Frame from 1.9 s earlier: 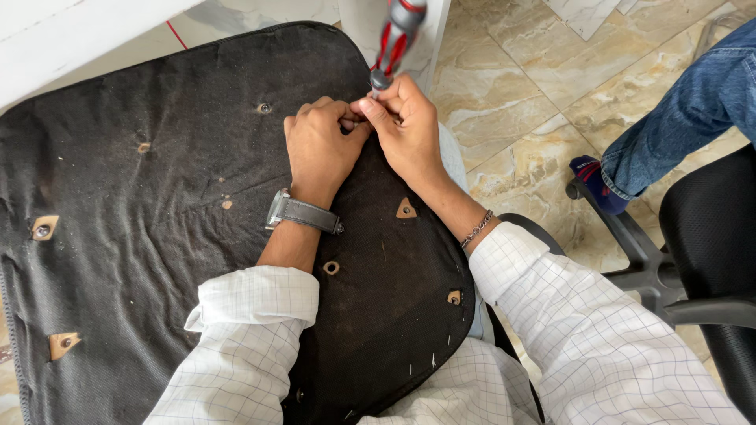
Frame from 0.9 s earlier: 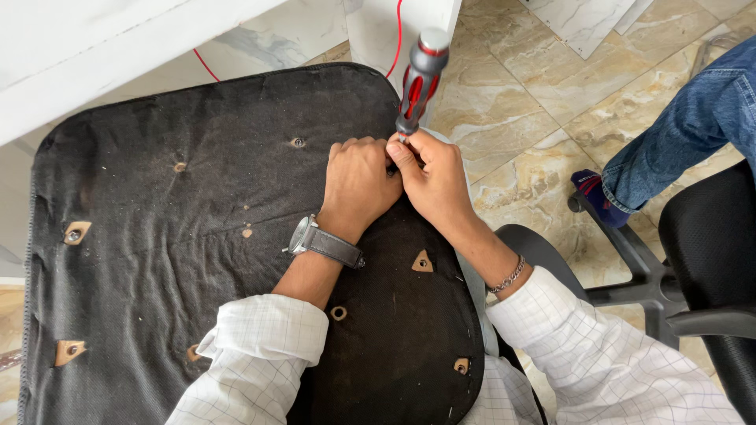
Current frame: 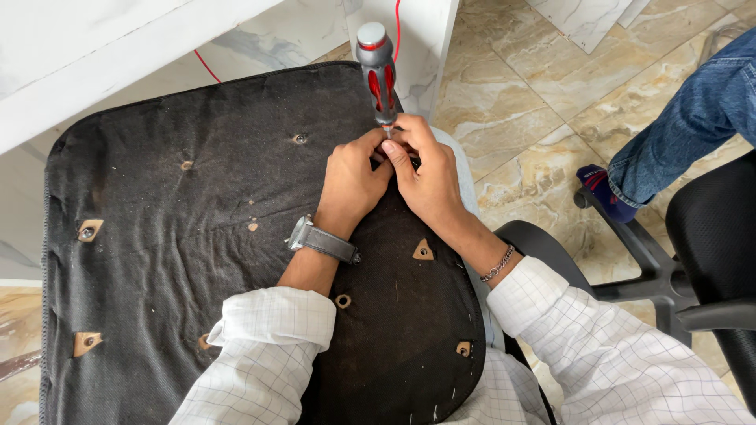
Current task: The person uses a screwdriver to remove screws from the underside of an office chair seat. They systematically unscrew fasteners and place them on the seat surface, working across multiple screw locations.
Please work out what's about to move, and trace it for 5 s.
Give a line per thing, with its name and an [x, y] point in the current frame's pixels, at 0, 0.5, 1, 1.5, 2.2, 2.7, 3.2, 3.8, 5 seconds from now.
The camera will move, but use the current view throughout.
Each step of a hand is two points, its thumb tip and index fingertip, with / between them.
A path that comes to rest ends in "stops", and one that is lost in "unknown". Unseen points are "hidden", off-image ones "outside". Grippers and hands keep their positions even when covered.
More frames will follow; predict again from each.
red and grey screwdriver: [379, 83] [429, 71] [408, 73] [399, 85] [394, 78] [399, 78] [353, 95] [405, 76] [426, 90]
left hand: [394, 152]/[391, 141] [398, 152]/[396, 122] [396, 153]/[397, 124] [393, 153]/[397, 131] [398, 153]/[394, 136] [399, 153]/[396, 136] [393, 157]/[383, 156] [395, 154]/[396, 127] [396, 161]/[386, 158]
right hand: [387, 141]/[392, 119] [395, 138]/[395, 137] [389, 141]/[397, 142] [384, 143]/[398, 146] [388, 142]/[385, 146] [389, 144]/[385, 148] [389, 144]/[389, 147] [382, 137]/[389, 134] [395, 138]/[401, 140]

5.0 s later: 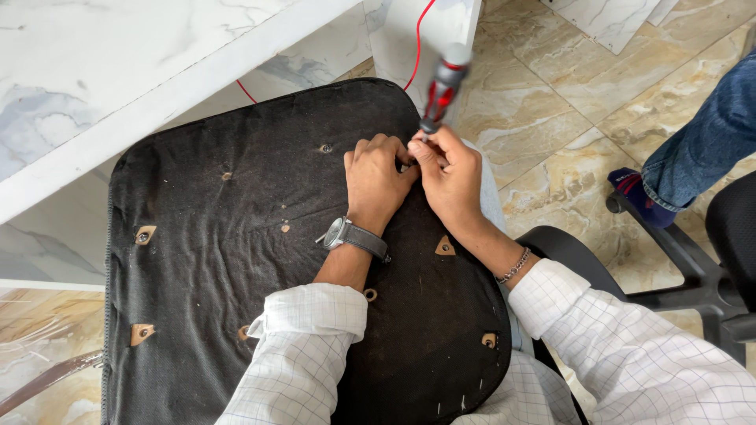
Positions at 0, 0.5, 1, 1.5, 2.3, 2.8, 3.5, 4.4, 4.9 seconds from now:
red and grey screwdriver: [442, 94] [457, 84] [415, 91] [411, 91] [435, 76] [408, 81] [421, 77] [415, 79] [426, 89]
right hand: [412, 142]/[418, 144] [419, 138]/[422, 142] [404, 142]/[415, 148] [406, 142]/[414, 145] [409, 138]/[413, 142] [401, 137]/[403, 136] [392, 128]/[404, 135] [382, 123]/[393, 122] [404, 136]/[399, 138]

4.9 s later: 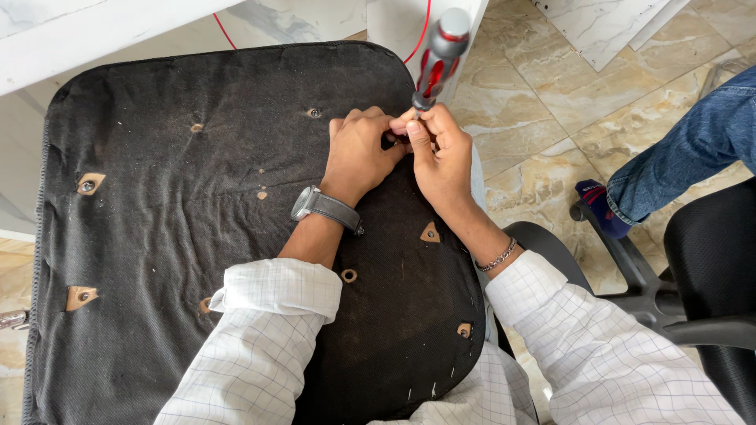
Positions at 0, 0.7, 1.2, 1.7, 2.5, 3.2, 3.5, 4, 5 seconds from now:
red and grey screwdriver: [438, 68] [491, 93] [495, 92] [478, 67] [476, 70] [438, 78] [456, 65] [457, 62] [454, 72]
right hand: [408, 115]/[402, 116] [422, 114]/[422, 112] [420, 103]/[420, 101] [419, 112]/[419, 113] [415, 100]/[418, 99] [402, 116]/[404, 112] [411, 116]/[417, 110] [408, 120]/[414, 113] [409, 112]/[421, 119]

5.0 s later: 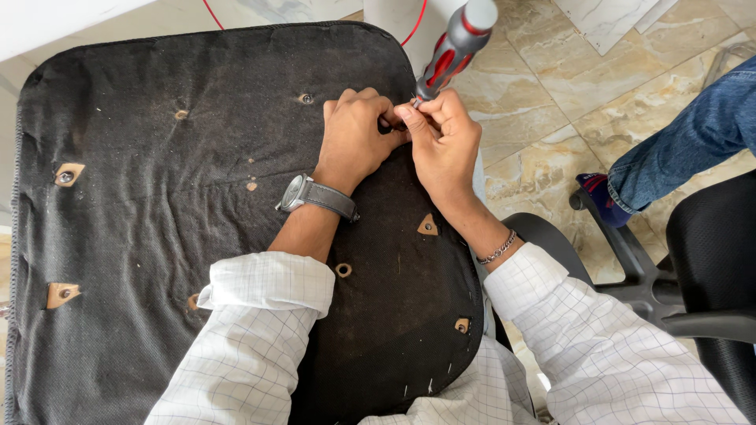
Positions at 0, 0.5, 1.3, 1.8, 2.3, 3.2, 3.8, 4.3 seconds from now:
red and grey screwdriver: [448, 59] [445, 52] [455, 37] [438, 67] [422, 47] [465, 59] [458, 59] [483, 67]

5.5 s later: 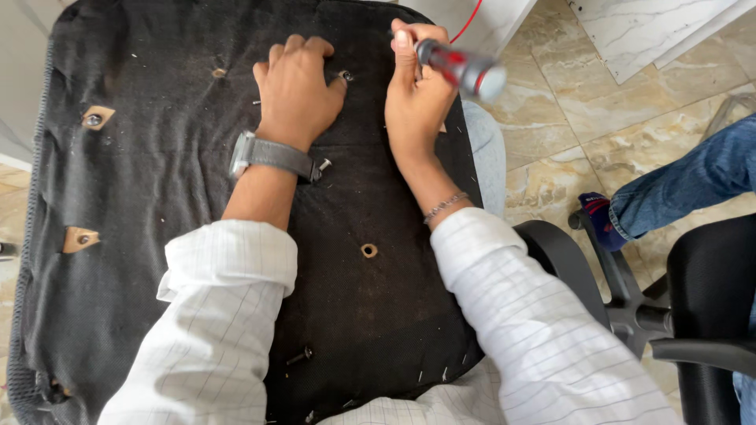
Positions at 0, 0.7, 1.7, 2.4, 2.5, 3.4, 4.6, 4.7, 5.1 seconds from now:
red and grey screwdriver: [451, 64] [417, 14] outside [356, 1] [357, 1] outside outside outside outside
left hand: [338, 83]/[328, 54] [353, 78]/[348, 70] [356, 76]/[348, 78] [344, 65]/[339, 74] [343, 66]/[339, 73] [351, 64]/[341, 66] [344, 65]/[340, 70] [342, 64]/[337, 73] [343, 66]/[340, 68]
right hand: [399, 38]/[397, 38] [358, 46]/[365, 53] [355, 37]/[369, 53] [342, 39]/[351, 53] [342, 40]/[352, 52] [349, 36]/[354, 46] [346, 45]/[349, 38] [342, 44]/[353, 40] [348, 42]/[349, 34]

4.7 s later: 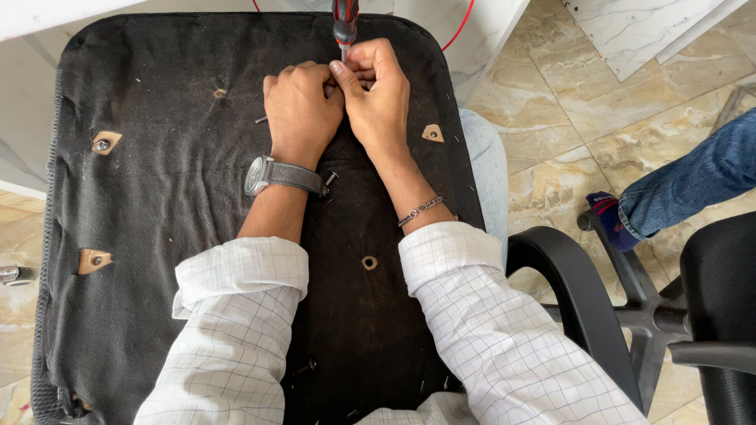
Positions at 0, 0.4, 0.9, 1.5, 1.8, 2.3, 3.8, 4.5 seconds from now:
red and grey screwdriver: [345, 17] [355, 17] [339, 22] [380, 20] [375, 21] [384, 17] [391, 27] [270, 83]
silver screw: [330, 178] [330, 178] [330, 178] [330, 178] [330, 178] [330, 178] [330, 178] [86, 384]
left hand: [335, 82]/[330, 91] [336, 83]/[333, 85] [330, 81]/[320, 79] [336, 102]/[328, 87] [344, 90]/[325, 74] [342, 91]/[330, 81] [339, 66]/[319, 89] [111, 196]/[56, 197]
right hand: [333, 63]/[345, 59] [340, 61]/[341, 54] [331, 63]/[332, 57] [356, 52]/[360, 47] [352, 55]/[355, 50] [354, 55]/[357, 50] [353, 32]/[357, 40] [235, 134]/[242, 130]

